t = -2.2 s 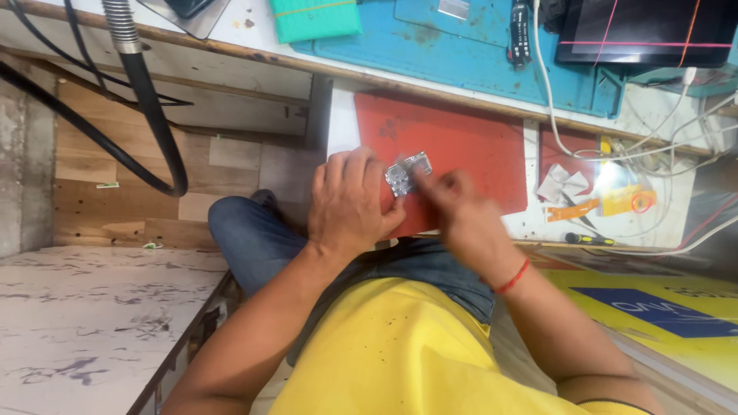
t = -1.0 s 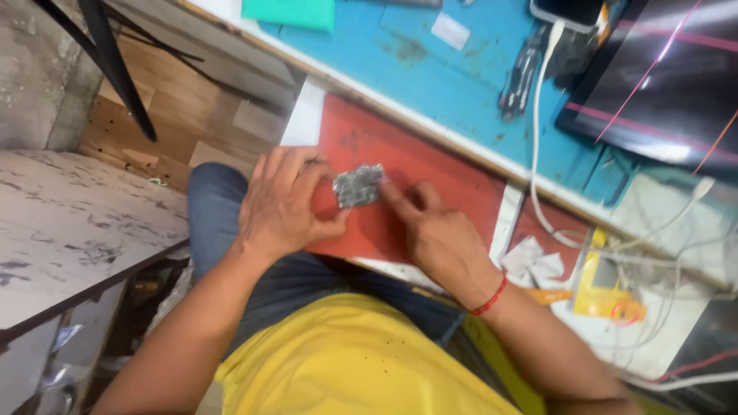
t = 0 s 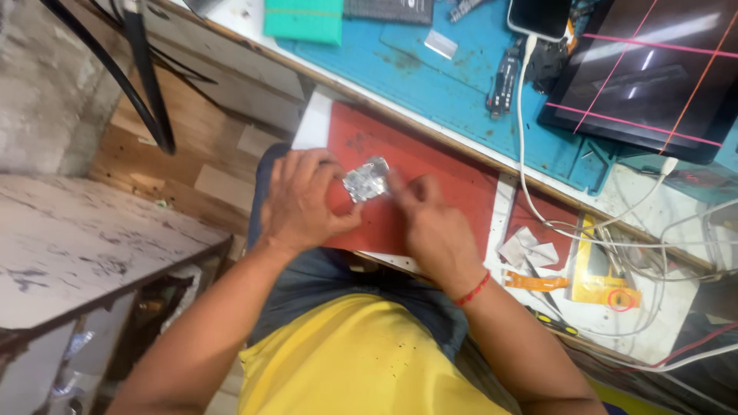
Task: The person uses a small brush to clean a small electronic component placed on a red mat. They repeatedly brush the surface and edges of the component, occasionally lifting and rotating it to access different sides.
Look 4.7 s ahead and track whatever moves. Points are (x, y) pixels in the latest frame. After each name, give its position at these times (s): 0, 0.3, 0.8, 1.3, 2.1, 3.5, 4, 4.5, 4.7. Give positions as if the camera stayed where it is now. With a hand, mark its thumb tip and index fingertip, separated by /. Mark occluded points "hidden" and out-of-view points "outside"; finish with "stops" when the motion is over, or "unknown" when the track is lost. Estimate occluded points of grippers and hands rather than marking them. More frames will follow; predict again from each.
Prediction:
small purple-handled brush: (389, 176) (394, 168) (371, 184) (363, 201) (374, 187) (370, 197) (363, 193) (358, 205) (377, 193)
right hand: (417, 219)/(390, 176) (412, 230)/(392, 186) (403, 225)/(379, 177) (402, 226)/(375, 181) (403, 221)/(381, 179) (404, 229)/(381, 184) (398, 226)/(372, 179) (372, 244)/(362, 192) (402, 232)/(389, 182)

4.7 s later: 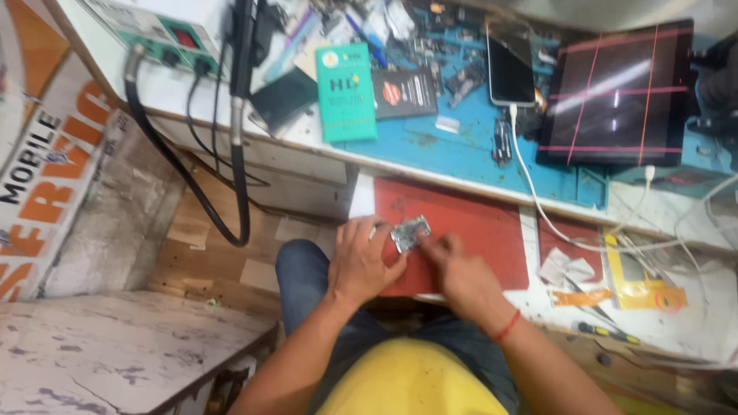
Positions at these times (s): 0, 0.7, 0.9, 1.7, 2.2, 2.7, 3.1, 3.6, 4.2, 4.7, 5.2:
small purple-handled brush: (420, 240) (426, 221) (426, 228) (427, 220) (417, 219) (418, 214) (401, 241) (407, 236) (395, 232) (415, 220) (413, 228)
left hand: (404, 257)/(392, 231) (400, 258)/(389, 231) (402, 255)/(389, 229) (399, 258)/(388, 229) (393, 254)/(385, 229) (390, 253)/(381, 226) (390, 252)/(382, 225) (390, 250)/(379, 229) (390, 253)/(378, 222) (396, 256)/(384, 231) (395, 251)/(386, 225)
right hand: (449, 268)/(428, 229) (451, 266)/(429, 231) (450, 264)/(425, 230) (449, 265)/(426, 232) (439, 266)/(416, 231) (444, 258)/(419, 227) (435, 261)/(409, 232) (437, 259)/(414, 231) (427, 268)/(399, 233) (441, 268)/(416, 237) (441, 264)/(413, 233)

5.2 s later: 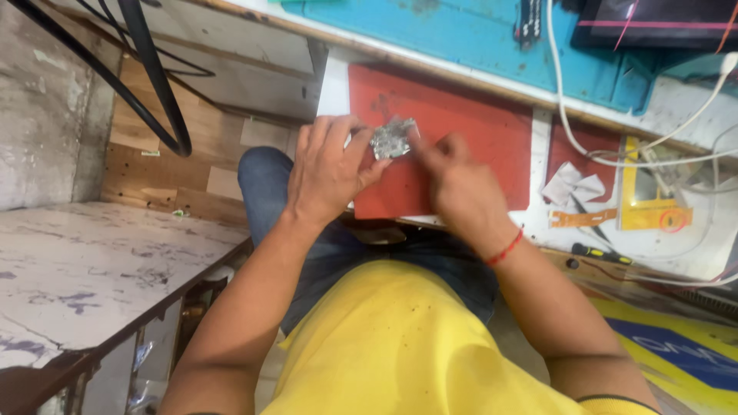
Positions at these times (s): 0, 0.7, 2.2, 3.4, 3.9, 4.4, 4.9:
small purple-handled brush: (407, 136) (412, 128) (411, 134) (395, 132) (391, 118) (404, 122) (399, 119)
small silver-green circuit board: (393, 139) (389, 141) (380, 137) (377, 147) (372, 135) (379, 142) (376, 137)
left hand: (383, 165)/(373, 131) (382, 170)/(363, 134) (378, 165)/(354, 131) (367, 171)/(352, 130) (363, 162)/(343, 129) (366, 167)/(348, 131) (367, 168)/(348, 128)
right hand: (439, 181)/(407, 142) (438, 182)/(415, 144) (432, 183)/(408, 146) (436, 179)/(401, 141) (431, 164)/(396, 128) (436, 169)/(403, 133) (429, 178)/(398, 134)

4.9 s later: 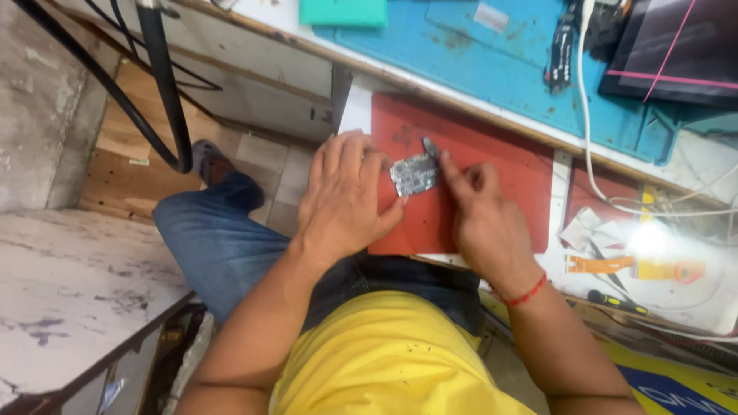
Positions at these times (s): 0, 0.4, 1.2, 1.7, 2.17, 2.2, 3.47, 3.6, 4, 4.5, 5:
small purple-handled brush: (437, 156) (414, 189) (440, 161) (430, 157) (439, 161) (433, 171) (419, 185) (437, 157) (424, 177) (439, 174) (410, 200)
right hand: (464, 218)/(435, 172) (455, 209)/(426, 169) (466, 220)/(439, 174) (457, 214)/(427, 170) (459, 218)/(431, 177) (457, 219)/(429, 179) (466, 223)/(437, 178) (462, 216)/(436, 171) (459, 207)/(432, 164) (468, 215)/(442, 170) (461, 229)/(428, 190)

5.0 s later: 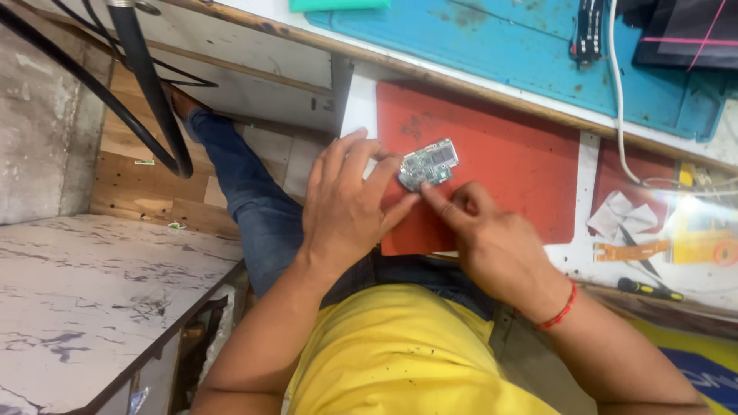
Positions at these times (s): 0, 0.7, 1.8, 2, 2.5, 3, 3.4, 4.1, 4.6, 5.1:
small purple-handled brush: (421, 187) (426, 190) (458, 140) (450, 150) (454, 143) (450, 171) (411, 176) (394, 173) (399, 187) (404, 190)
left hand: (410, 196)/(395, 155) (414, 194)/(400, 154) (416, 191)/(402, 152) (416, 187)/(402, 150) (415, 190)/(402, 153) (431, 208)/(412, 171) (403, 183)/(420, 196) (374, 215)/(383, 183) (377, 213)/(389, 185) (387, 212)/(403, 181)
right hand: (478, 215)/(440, 175) (469, 218)/(434, 167) (481, 200)/(451, 156) (482, 195)/(450, 150) (485, 197)/(456, 153) (458, 196)/(454, 152) (447, 206)/(461, 131) (439, 197)/(436, 153) (433, 186)/(437, 141) (440, 184)/(442, 141)

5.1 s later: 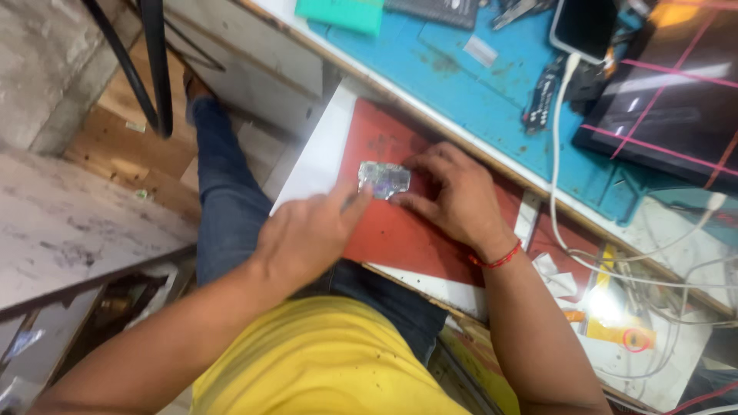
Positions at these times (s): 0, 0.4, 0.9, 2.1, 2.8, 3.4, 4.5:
small purple-handled brush: (364, 193) (362, 198) (347, 173) (351, 206) (351, 203) (341, 175) (344, 173)
left hand: (345, 208)/(366, 185) (328, 207)/(355, 186) (318, 206)/(346, 188) (311, 227)/(347, 200) (314, 224)/(346, 192) (313, 208)/(341, 181) (309, 202)/(339, 176)

